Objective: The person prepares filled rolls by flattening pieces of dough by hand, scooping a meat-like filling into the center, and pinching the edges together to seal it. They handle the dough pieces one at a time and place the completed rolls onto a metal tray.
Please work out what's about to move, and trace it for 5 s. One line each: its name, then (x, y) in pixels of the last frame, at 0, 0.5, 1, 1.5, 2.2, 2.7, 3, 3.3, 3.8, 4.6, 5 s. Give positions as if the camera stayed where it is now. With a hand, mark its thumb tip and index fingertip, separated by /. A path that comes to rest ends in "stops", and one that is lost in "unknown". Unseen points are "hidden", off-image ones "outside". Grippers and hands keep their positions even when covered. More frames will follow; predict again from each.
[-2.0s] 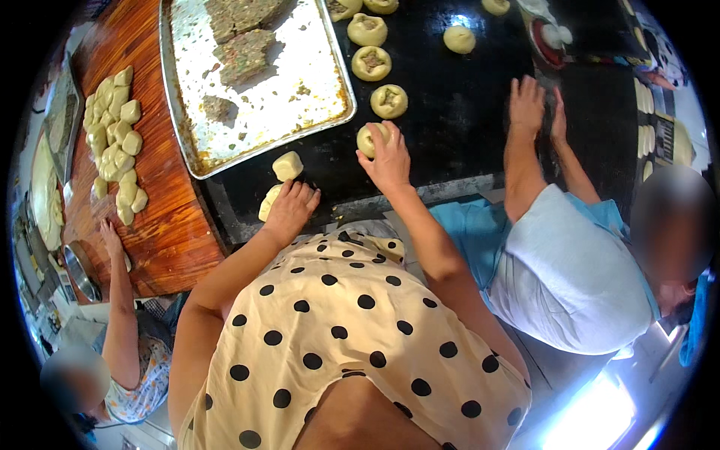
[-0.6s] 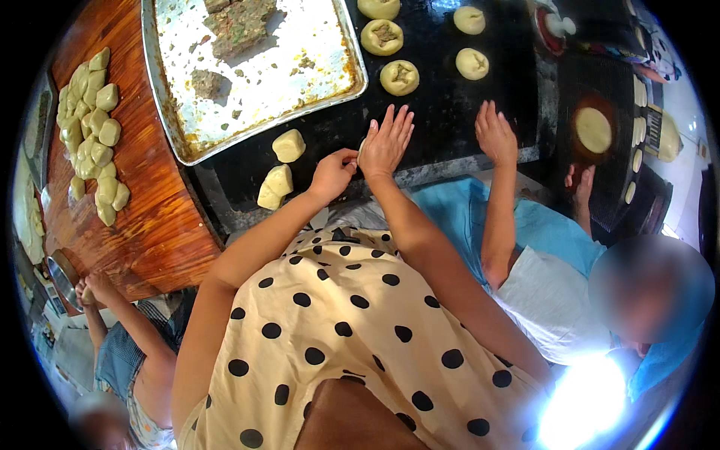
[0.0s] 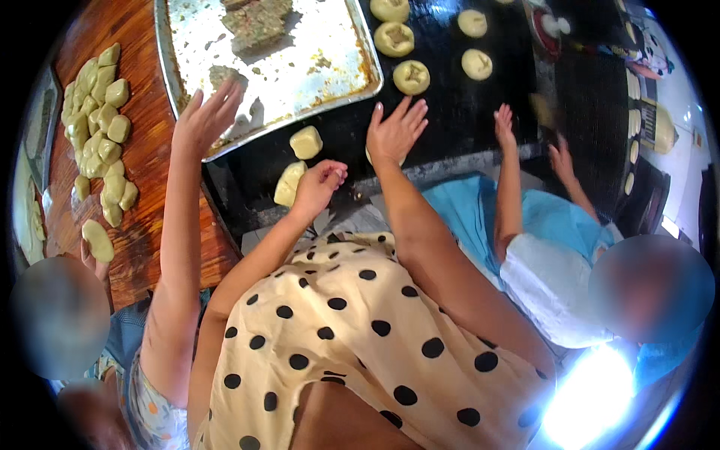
pale dough piece: (375, 152) (378, 150) (382, 149) (381, 147) (270, 179) (265, 180) (268, 174) (260, 151) (267, 123) (324, 101) (315, 110)
chunk of meat filling: hidden hidden hidden hidden (284, 19) (281, 61) (280, 59) (286, 71) (281, 138) (319, 105) (320, 115)
left hand: (339, 169)/(346, 168) (345, 182)/(350, 181) (339, 183)/(345, 183) (335, 164)/(341, 163) (249, 171)/(269, 158) (247, 174)/(269, 161) (250, 167)/(270, 155) (243, 142)/(257, 131) (268, 112)/(282, 101) (290, 82)/(312, 66) (299, 90)/(303, 68)

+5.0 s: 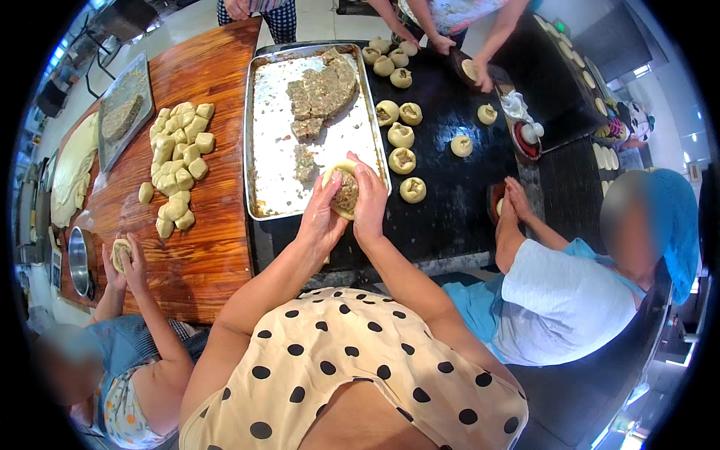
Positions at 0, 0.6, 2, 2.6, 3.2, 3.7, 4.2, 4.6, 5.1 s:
pale dough piece: (342, 190) (350, 184) (352, 183) (354, 197) (355, 210) (359, 217) (372, 215) (372, 199) (381, 206)
chunk of meat filling: (344, 191) (348, 190) (352, 185) (353, 200) (354, 215) (358, 218) (374, 213) (374, 201) (383, 210)
left hand: (334, 174)/(338, 165) (334, 160)/(351, 159) (345, 146)/(360, 160) (357, 163)/(362, 185) (351, 181)/(365, 184) (342, 190)/(363, 192) (358, 168)/(373, 181) (365, 178)/(380, 176) (384, 200)/(392, 184)
right hand: (361, 168)/(348, 157) (360, 161)/(354, 151) (369, 157)/(358, 150) (361, 171)/(354, 166) (367, 187)/(362, 173) (366, 193)/(365, 180) (397, 188)/(382, 172) (387, 184)/(375, 177) (360, 223)/(408, 173)

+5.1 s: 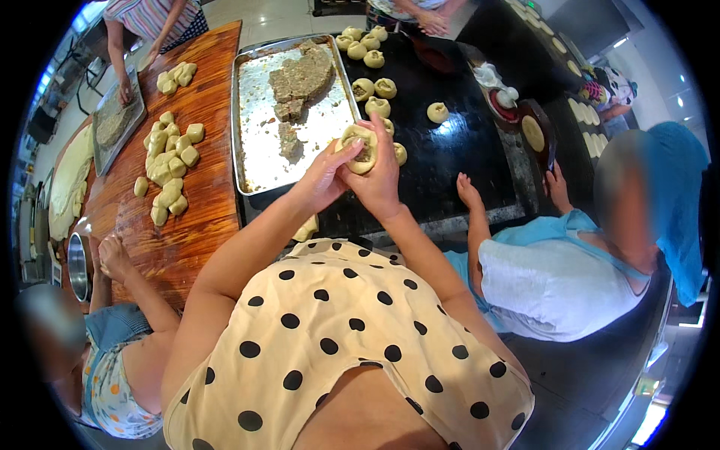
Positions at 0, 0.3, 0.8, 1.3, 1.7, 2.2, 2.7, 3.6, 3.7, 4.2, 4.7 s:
pale dough piece: (358, 148) (369, 157) (374, 159) (366, 143) (366, 142) (374, 161) (383, 161) (386, 163) (396, 167) (386, 173) (389, 160)
chunk of meat filling: (359, 150) (370, 160) (377, 161) (368, 138) (368, 140) (374, 160) (386, 161) (389, 166) (398, 168) hidden hidden
left hand: (358, 138)/(367, 132) (368, 146)/(378, 135) (374, 141)/(382, 135) (354, 111)/(374, 119) (361, 121)/(377, 117) (374, 136)/(388, 144) (380, 142)/(391, 142) (374, 119)/(396, 131) (367, 104)/(395, 128) (384, 126)/(413, 142) (385, 131)/(412, 144)
right hand: (339, 167)/(379, 115) (345, 173)/(377, 123) (354, 160)/(374, 121) (365, 128)/(377, 100) (352, 154)/(371, 115) (356, 176)/(374, 132) (361, 174)/(382, 120) (372, 155)/(396, 126) (375, 161)/(392, 142) (381, 159)/(383, 144) (385, 153)/(392, 136)

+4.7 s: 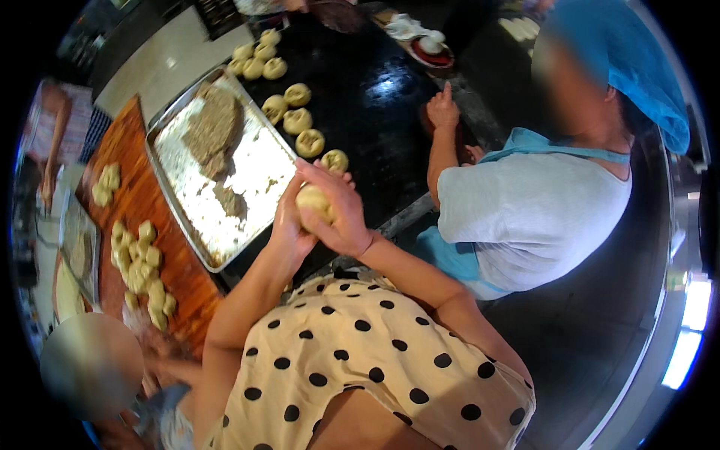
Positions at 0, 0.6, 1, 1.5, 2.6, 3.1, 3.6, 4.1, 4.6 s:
pale dough piece: (315, 205) (335, 190) (329, 185) (338, 199) (335, 204) (333, 214) (368, 139) (364, 91) (364, 91)
left hand: (300, 168)/(335, 167) (336, 153)/(362, 157) (322, 159)/(338, 159) (324, 157)/(347, 161) (320, 176)/(331, 176) (324, 182)/(338, 184) (315, 191)/(326, 194) (291, 257)/(286, 249) (327, 218)/(333, 202)
right hand: (304, 207)/(303, 183) (358, 171)/(352, 149) (348, 164)/(342, 142) (337, 183)/(336, 167) (331, 177)/(325, 180) (331, 189)/(322, 184) (383, 109)/(366, 116) (343, 166)/(340, 136) (333, 186)/(328, 161)

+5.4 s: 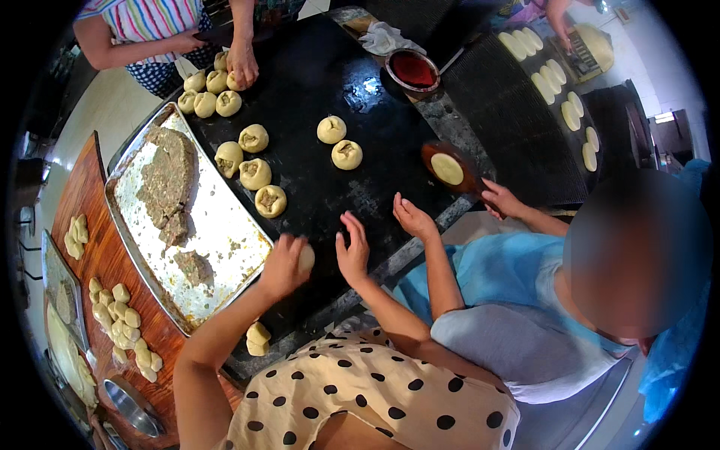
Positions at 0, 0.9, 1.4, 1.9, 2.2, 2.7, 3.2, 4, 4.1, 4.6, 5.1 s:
filled dough roll: (304, 258) (300, 182) stops
pale dough piece: (259, 333) (259, 333) (273, 327) (288, 310) (314, 282) (311, 282) (308, 281) (296, 286) (298, 279) (310, 277) (308, 277)
pale dough piece: (257, 346) (261, 347) (259, 339) (239, 340) (239, 347) stops
left hand: (304, 269)/(305, 238) (275, 350)/(249, 333) (266, 339)/(260, 320) (247, 332)/(235, 319) (296, 313)/(289, 297) (302, 298)/(304, 285) (288, 314)/(292, 306) (289, 344)/(286, 328) (296, 336)/(286, 316) (324, 322)/(299, 292) (314, 323)/(296, 299)
right hand: (340, 232)/(343, 216) (285, 326)/(268, 310) (280, 333)/(263, 320) (290, 312)/(288, 301) (326, 302)/(322, 301) (300, 258)/(313, 236) (293, 249)/(305, 225) (284, 263)/(296, 237) (288, 268)/(298, 241) (310, 256)/(327, 234) (296, 242)/(309, 221)

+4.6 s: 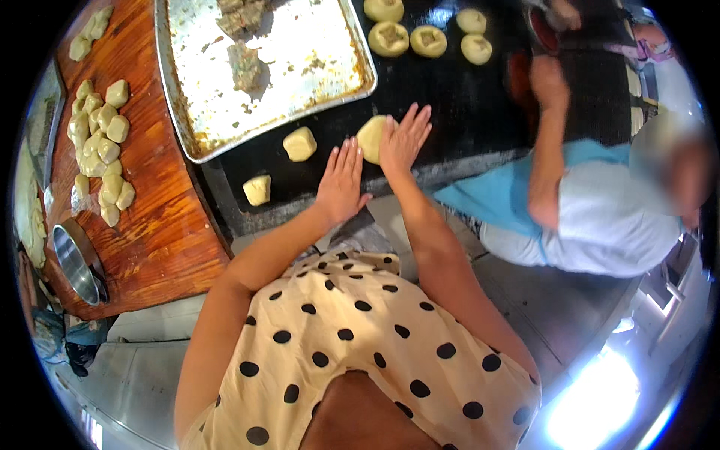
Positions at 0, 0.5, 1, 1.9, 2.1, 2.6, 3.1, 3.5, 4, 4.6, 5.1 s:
pale dough piece: (375, 138) (371, 137) (373, 135) (208, 160) (201, 159) (247, 116) (311, 109) (281, 58) (300, 81) (321, 78) (293, 80)
chunk of meat filling: (245, 69) (245, 69) (245, 69) (249, 62) (261, 68) (236, 115) (322, 110) (294, 65) (315, 91) (338, 90) hidden
left hand: (368, 193)/(358, 148) (360, 190)/(354, 154) (340, 186)/(336, 175) (193, 161)/(205, 150) (181, 155)/(193, 144) (215, 108)/(247, 96) (299, 90)/(309, 78) (281, 42)/(300, 30) (303, 56)/(321, 48) (308, 57)/(331, 53) (266, 73)/(287, 63)
right hand: (388, 116)/(418, 103) (382, 95)/(404, 82) (382, 132)/(392, 126) (243, 80)/(277, 48) (258, 82)/(284, 53) (242, 136)/(249, 85) (353, 66)/(314, 70) (327, 15)/(304, 18) (349, 41)/(319, 47) (351, 48)/(326, 50) (300, 68)/(298, 61)

